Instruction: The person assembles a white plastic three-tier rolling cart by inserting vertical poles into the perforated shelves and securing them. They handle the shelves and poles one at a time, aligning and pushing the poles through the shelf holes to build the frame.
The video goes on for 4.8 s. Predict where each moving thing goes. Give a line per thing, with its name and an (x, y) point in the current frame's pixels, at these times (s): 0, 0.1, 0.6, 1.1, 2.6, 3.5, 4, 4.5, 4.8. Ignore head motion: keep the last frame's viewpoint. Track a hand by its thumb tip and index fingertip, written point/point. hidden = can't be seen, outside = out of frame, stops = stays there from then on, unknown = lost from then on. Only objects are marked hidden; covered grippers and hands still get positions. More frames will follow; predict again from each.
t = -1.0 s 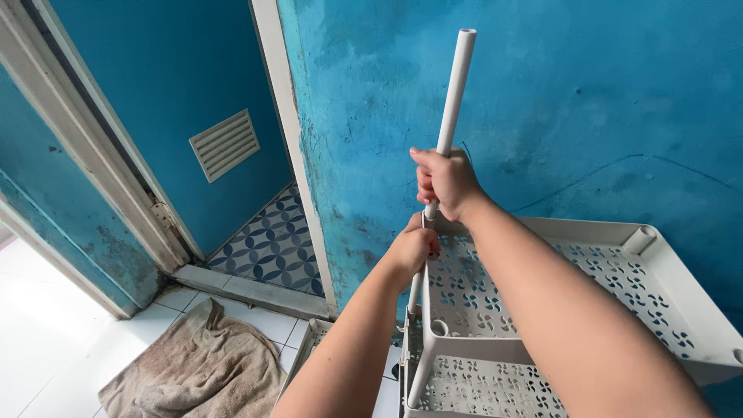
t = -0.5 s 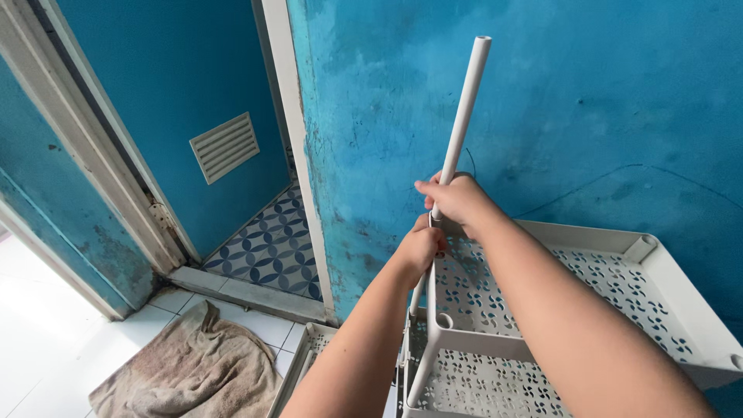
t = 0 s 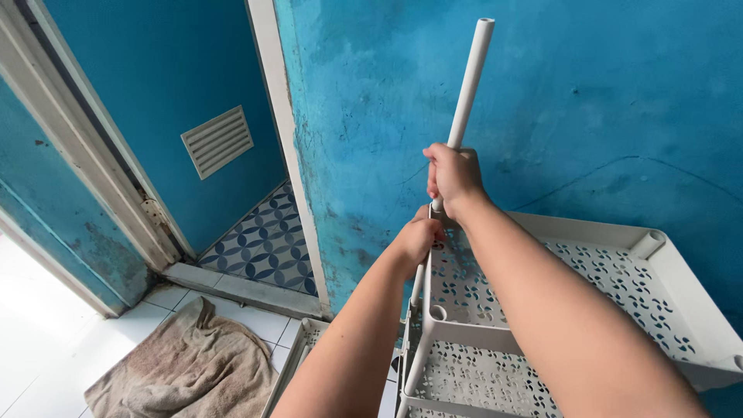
white plastic pole: (461, 116) (463, 115) (460, 117) (459, 116) (462, 111) (465, 113) (464, 113) (465, 112) (476, 111)
right hand: (429, 150)/(439, 166) (429, 152)/(447, 167) (423, 167)/(447, 163) (432, 172)/(443, 176) (434, 178)/(445, 172) (436, 127)/(443, 145) (435, 127)/(447, 147) (432, 130)/(449, 153) (445, 124)/(453, 144)

